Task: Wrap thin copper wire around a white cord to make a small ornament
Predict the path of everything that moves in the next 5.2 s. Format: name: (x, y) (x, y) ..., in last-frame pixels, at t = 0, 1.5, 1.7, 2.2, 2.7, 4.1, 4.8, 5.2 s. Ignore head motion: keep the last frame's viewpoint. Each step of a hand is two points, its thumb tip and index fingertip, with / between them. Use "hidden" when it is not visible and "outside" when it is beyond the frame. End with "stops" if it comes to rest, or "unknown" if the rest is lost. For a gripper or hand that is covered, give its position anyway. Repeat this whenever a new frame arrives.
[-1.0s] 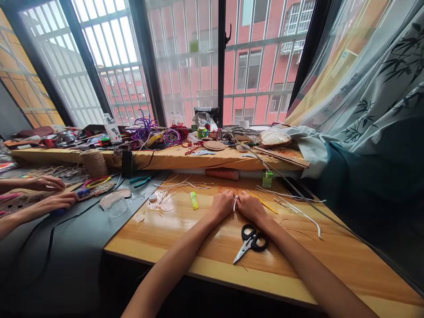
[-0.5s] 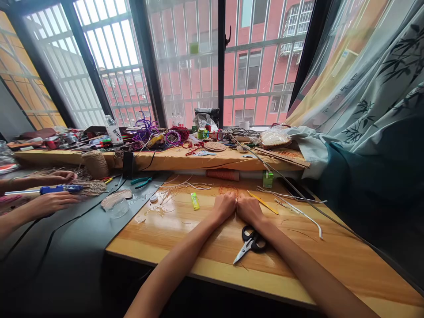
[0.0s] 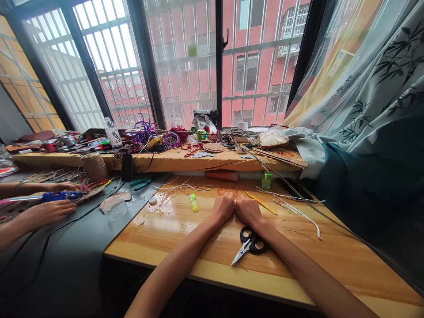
left hand: (232, 200)/(231, 200) (235, 197)/(233, 199) (234, 196)/(233, 199) (235, 194)/(236, 199) (232, 191)/(233, 195) (232, 191)/(234, 196) (236, 199)/(235, 204) (237, 201)/(237, 206)
right hand: (239, 203)/(239, 206) (239, 201)/(238, 203) (239, 200)/(237, 203) (242, 197)/(238, 199) (237, 201)/(233, 202) (240, 193)/(239, 196) (236, 199)/(237, 203) (236, 201)/(235, 205)

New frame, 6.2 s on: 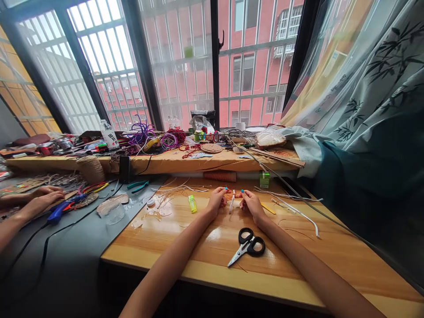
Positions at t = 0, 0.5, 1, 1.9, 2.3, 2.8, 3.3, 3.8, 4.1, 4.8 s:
short white cord wrapped with copper wire: (233, 201) (237, 199) (231, 194) (221, 190) (222, 189) (217, 188) (217, 187) (222, 186) stops
black-handled scissors: (245, 246) (245, 246) (245, 246) (232, 209) (227, 210) (227, 208) (232, 196) (231, 198) (232, 197) (235, 198)
left hand: (228, 190)/(229, 192) (237, 198)/(238, 197) (233, 194)/(234, 197) (224, 189)/(223, 192) (224, 189)/(224, 192) (219, 187)/(219, 190) (218, 186)/(219, 189) (225, 187)/(226, 190) (227, 189)/(229, 191) (228, 190)/(230, 193)
right hand: (240, 191)/(238, 197) (241, 190)/(240, 195) (240, 193)/(238, 191) (247, 204)/(243, 203) (228, 216)/(234, 209) (231, 215)/(232, 209) (234, 205)/(231, 198) (228, 200)/(227, 200) (229, 200)/(226, 201) (230, 200)/(230, 204)

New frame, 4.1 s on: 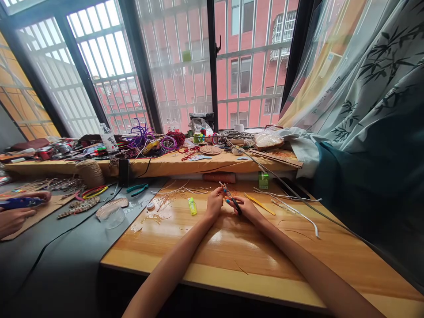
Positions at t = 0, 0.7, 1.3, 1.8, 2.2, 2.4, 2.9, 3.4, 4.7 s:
short white cord wrapped with copper wire: (223, 188) (224, 189) (225, 188) (226, 190) (227, 190) (228, 191) (226, 191) (226, 191) (247, 196)
black-handled scissors: (231, 199) (235, 200) (233, 201) (233, 201) (236, 198) (240, 196) (242, 198) (255, 196) (259, 193)
left hand: (226, 191)/(228, 193) (227, 192)/(229, 194) (227, 193)/(229, 194) (228, 194)/(231, 195) (229, 193)/(231, 195) (231, 193)/(230, 196) (228, 191)/(227, 194) (227, 190)/(227, 194) (236, 208)/(240, 213)
right hand: (228, 202)/(226, 203) (229, 202)/(229, 205) (228, 201)/(229, 209) (228, 203)/(233, 212) (231, 199)/(232, 204) (233, 198)/(235, 195) (238, 201)/(245, 188) (256, 192)/(258, 182) (247, 193)/(241, 193)

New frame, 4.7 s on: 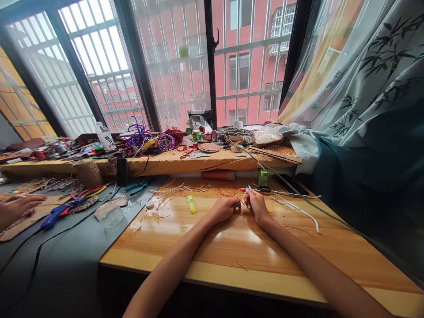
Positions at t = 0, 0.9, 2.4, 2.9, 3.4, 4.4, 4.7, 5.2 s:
short white cord wrapped with copper wire: (246, 193) (239, 190) (231, 183) (232, 184) (232, 184) (221, 182) stops
black-handled scissors: (259, 189) (259, 189) (253, 194) (260, 184) (268, 194) stops
slim yellow craft tool: (262, 203) (262, 203) (262, 203) (262, 203) (244, 201) (228, 196) stops
left hand: (235, 206)/(240, 210) (234, 197)/(236, 200) (232, 196)/(231, 195) (231, 196)/(231, 196) (232, 196)/(232, 196) (226, 190)/(224, 190) stops
right hand: (247, 190)/(240, 191) (235, 196)/(232, 197) (253, 198)/(257, 197) (259, 185)/(259, 191) (246, 198)/(251, 200) (236, 197)/(232, 195) (239, 196)/(239, 195) (241, 196)/(239, 197)

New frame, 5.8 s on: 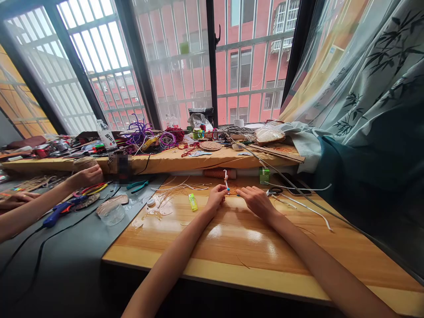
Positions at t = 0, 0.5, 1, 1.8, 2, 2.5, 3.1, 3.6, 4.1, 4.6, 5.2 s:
short white cord wrapped with copper wire: (226, 181) (228, 179) (236, 180) (231, 177) (229, 176) (226, 176) (233, 180) (236, 183) (235, 197) (237, 190) (234, 187)
left hand: (230, 190)/(228, 190) (230, 190)/(229, 190) (233, 193)/(234, 189) (231, 190)/(232, 189) (229, 189)/(230, 188) (229, 188)/(230, 188) (232, 190)/(231, 193) (234, 193)/(235, 191) (234, 194)/(233, 200) (235, 196)/(236, 198) (234, 195)/(233, 191)
right hand: (244, 195)/(237, 194) (241, 197)/(239, 199) (239, 195)/(241, 203) (234, 194)/(236, 203) (231, 197)/(232, 198) (241, 197)/(235, 190) (238, 198)/(236, 195) (243, 201)/(239, 202) (240, 200)/(236, 198) (243, 200)/(236, 198) (243, 200)/(238, 201)

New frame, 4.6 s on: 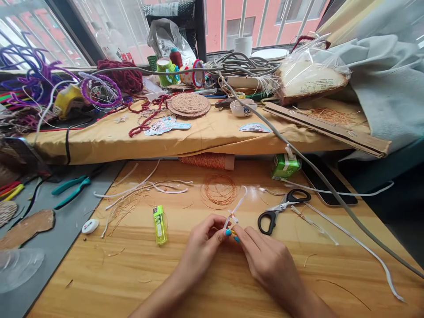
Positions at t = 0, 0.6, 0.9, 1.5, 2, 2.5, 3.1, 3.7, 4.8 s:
short white cord wrapped with copper wire: (233, 212) (229, 208) (223, 210) (226, 209) (229, 210) (231, 213) (232, 217) stops
slim yellow craft tool: (235, 235) (232, 232) (230, 230) (232, 215) (241, 217) (238, 219) (238, 220) (237, 222) hidden
left hand: (229, 230)/(231, 230) (229, 230)/(226, 214) (223, 220)/(227, 210) (225, 194)/(227, 195) (232, 201)/(233, 204) (233, 204)/(234, 207) (233, 207)/(235, 213) (232, 208)/(234, 213) (240, 216)/(240, 211)
right hand: (245, 240)/(232, 228) (244, 234)/(234, 228) (243, 232)/(238, 230) (240, 222)/(232, 213) (249, 222)/(242, 217) (244, 225)/(241, 220) (245, 223)/(239, 216) (246, 228)/(233, 218) (248, 223)/(241, 215)

